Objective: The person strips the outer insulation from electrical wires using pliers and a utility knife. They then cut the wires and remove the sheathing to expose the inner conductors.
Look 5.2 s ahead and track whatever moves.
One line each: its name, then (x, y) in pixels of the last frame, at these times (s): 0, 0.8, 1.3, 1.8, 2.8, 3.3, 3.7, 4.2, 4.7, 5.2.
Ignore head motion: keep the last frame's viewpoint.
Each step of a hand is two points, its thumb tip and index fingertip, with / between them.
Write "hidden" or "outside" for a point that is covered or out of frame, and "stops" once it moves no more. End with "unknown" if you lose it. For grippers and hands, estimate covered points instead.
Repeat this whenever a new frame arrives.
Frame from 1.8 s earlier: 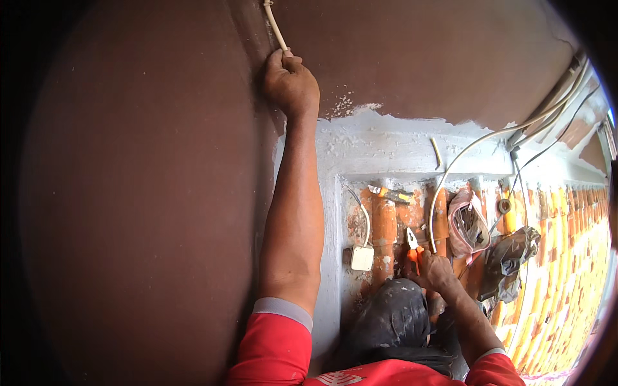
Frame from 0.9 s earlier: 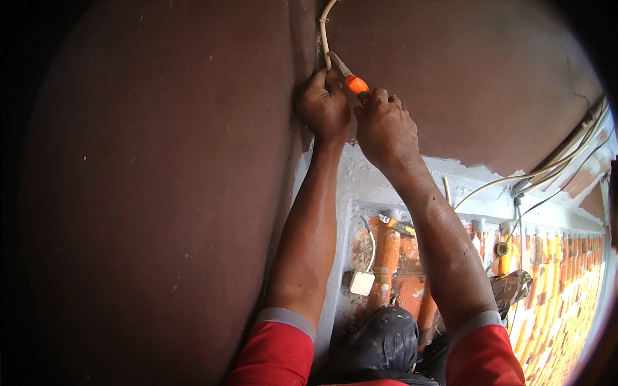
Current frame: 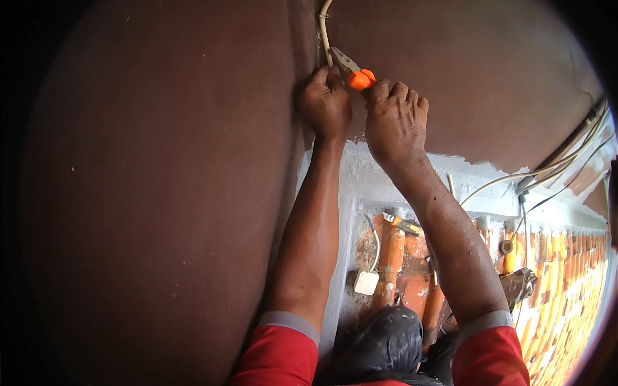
orange-handled pliers: (361, 80) (366, 78) (365, 80) (365, 80) (355, 97) (362, 121) (386, 168) (365, 86) (360, 94) (352, 115)
right hand: (378, 104)/(384, 89) (386, 110)/(392, 88) (385, 109)/(388, 91) (383, 110)/(387, 91) (352, 109)/(346, 118) (358, 142)/(363, 151) (383, 185)/(386, 189) (370, 107)/(380, 104) (356, 111)/(366, 117) (350, 121)/(339, 136)

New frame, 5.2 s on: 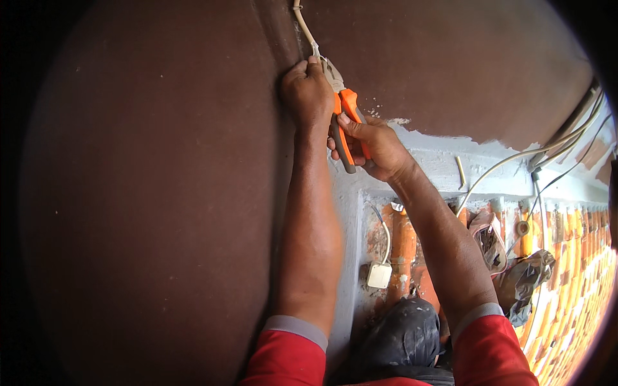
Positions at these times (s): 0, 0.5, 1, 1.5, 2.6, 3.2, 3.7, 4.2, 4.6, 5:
orange-handled pliers: (343, 104) (376, 156) (357, 86) (359, 77) (345, 126) (362, 87) (349, 91) (337, 104) (383, 169) (342, 100)
cream electrical cable: (316, 50) (317, 66) (316, 55) (316, 55) (321, 63) (313, 53) (311, 62) (313, 57) stops
left hand: (310, 56)/(320, 65) (315, 69)/(321, 61) (317, 67)/(329, 70) (321, 69)/(332, 73) (318, 70)/(322, 59) (314, 63)/(317, 64) (312, 72)/(319, 69) (312, 77)/(318, 70) (313, 78)/(320, 72) (324, 81)/(328, 72)
right hand: (341, 110)/(333, 127) (375, 168)/(374, 172) (369, 108)/(380, 97) (377, 97)/(385, 85) (343, 140)/(341, 151) (368, 110)/(370, 100) (350, 108)/(361, 108) (337, 114)/(329, 125) (381, 183)/(380, 184) (351, 105)/(336, 127)

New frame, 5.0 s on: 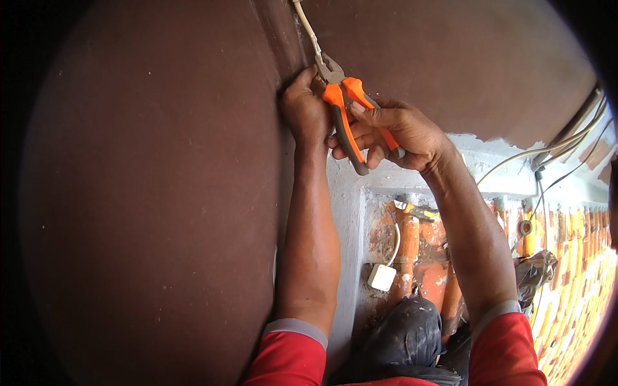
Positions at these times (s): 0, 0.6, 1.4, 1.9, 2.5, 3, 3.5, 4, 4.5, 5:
orange-handled pliers: (345, 96) (344, 94) (350, 94) (373, 124) (342, 94) (336, 90) (340, 96) (375, 154) (365, 98) (364, 79)
cream electrical cable: (317, 50) (316, 51) (317, 53) (320, 68) (318, 51) (319, 49) (320, 51) (323, 60) (319, 62) (319, 58)
left hand: (326, 75)/(330, 66) (328, 78)/(331, 71) (316, 79)/(328, 69) (314, 81)/(327, 68) (325, 74)/(334, 68) (325, 77)/(339, 71) (315, 78)/(334, 74) (310, 73)/(329, 64) (322, 82)/(326, 72) (323, 81)/(326, 72)
right hand: (354, 101)/(339, 124) (353, 95)/(340, 126) (347, 116)/(353, 119) (388, 141)/(393, 132) (343, 96)/(334, 117) (333, 97)/(331, 118) (334, 109)/(327, 120) (377, 169)/(388, 171) (371, 118)/(380, 111) (391, 97)/(393, 83)

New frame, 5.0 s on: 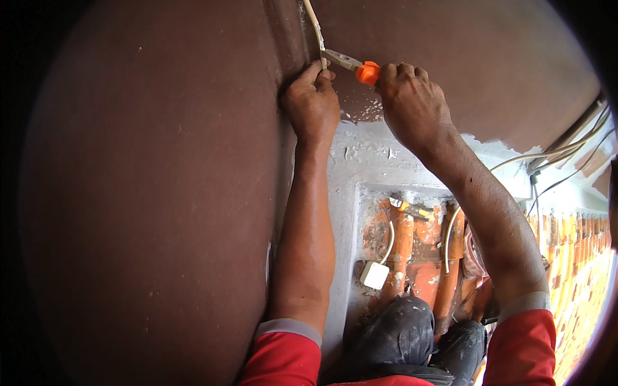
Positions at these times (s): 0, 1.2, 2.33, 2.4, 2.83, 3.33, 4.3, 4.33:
orange-handled pliers: (367, 73) (369, 65) (371, 64) (374, 58) (374, 57) (370, 76) (373, 138) (373, 139)
thin strip of white cable sheath: hidden hidden hidden hidden hidden (326, 50) (340, 90) (340, 89)
right hand: (394, 93)/(396, 79) (403, 82)/(400, 66) (399, 79)/(394, 68) (404, 66)/(399, 57) (406, 66)/(402, 52) (386, 94)/(391, 94) (367, 153)/(373, 165) (366, 152)/(370, 166)

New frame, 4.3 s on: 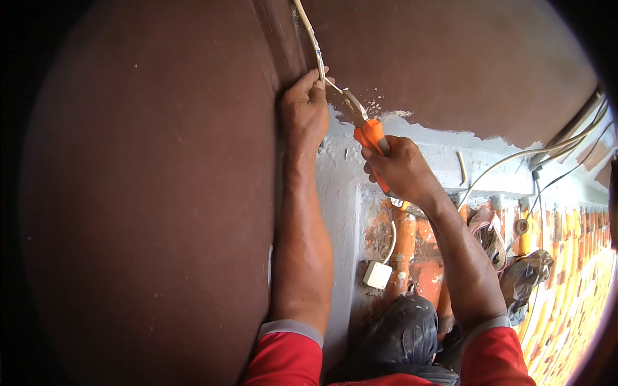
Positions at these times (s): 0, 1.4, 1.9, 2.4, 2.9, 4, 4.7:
orange-handled pliers: (370, 135) (359, 83) (349, 98) (349, 100) (352, 90) (362, 72) (337, 104)
cream electrical cable: (319, 58) (314, 49) stops
thin strip of white cable sheath: (335, 87) (382, 218) stops
left hand: (320, 83)/(326, 68) (311, 62)/(320, 70) (309, 60)/(313, 55) (316, 75)/(314, 63) (321, 75)/(314, 58) (317, 73)/(313, 59) (308, 76)/(313, 64)
right hand: (363, 149)/(369, 162) (362, 101)/(370, 93) (339, 109)/(340, 118) (340, 113)/(348, 122) (349, 104)/(356, 113) (373, 86)/(374, 72) (333, 107)/(321, 121)

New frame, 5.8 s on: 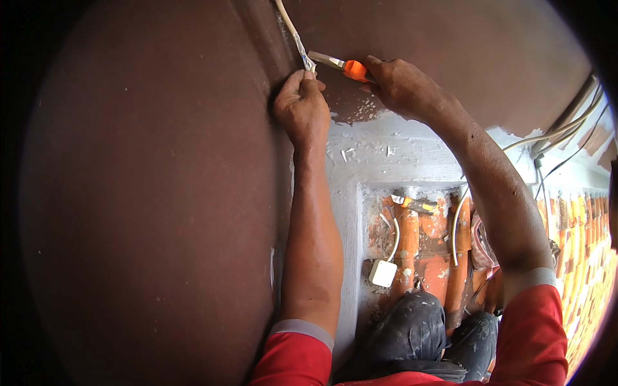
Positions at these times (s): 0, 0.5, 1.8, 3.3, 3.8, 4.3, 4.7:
orange-handled pliers: (354, 70) (375, 83) (473, 273) (468, 277) (396, 126) (323, 91) (321, 85)
left hand: (309, 73)/(318, 76) (300, 57)/(305, 48) (295, 70)/(308, 71) (292, 67)/(292, 64) (304, 76)/(306, 69) (299, 69)/(309, 68) (303, 69)/(314, 71)
right hand: (364, 83)/(367, 69) (377, 97)/(383, 91) (471, 286)/(459, 277) (462, 290)/(459, 281) (403, 138)/(386, 148) (321, 94)/(317, 115) (314, 91)/(314, 106)

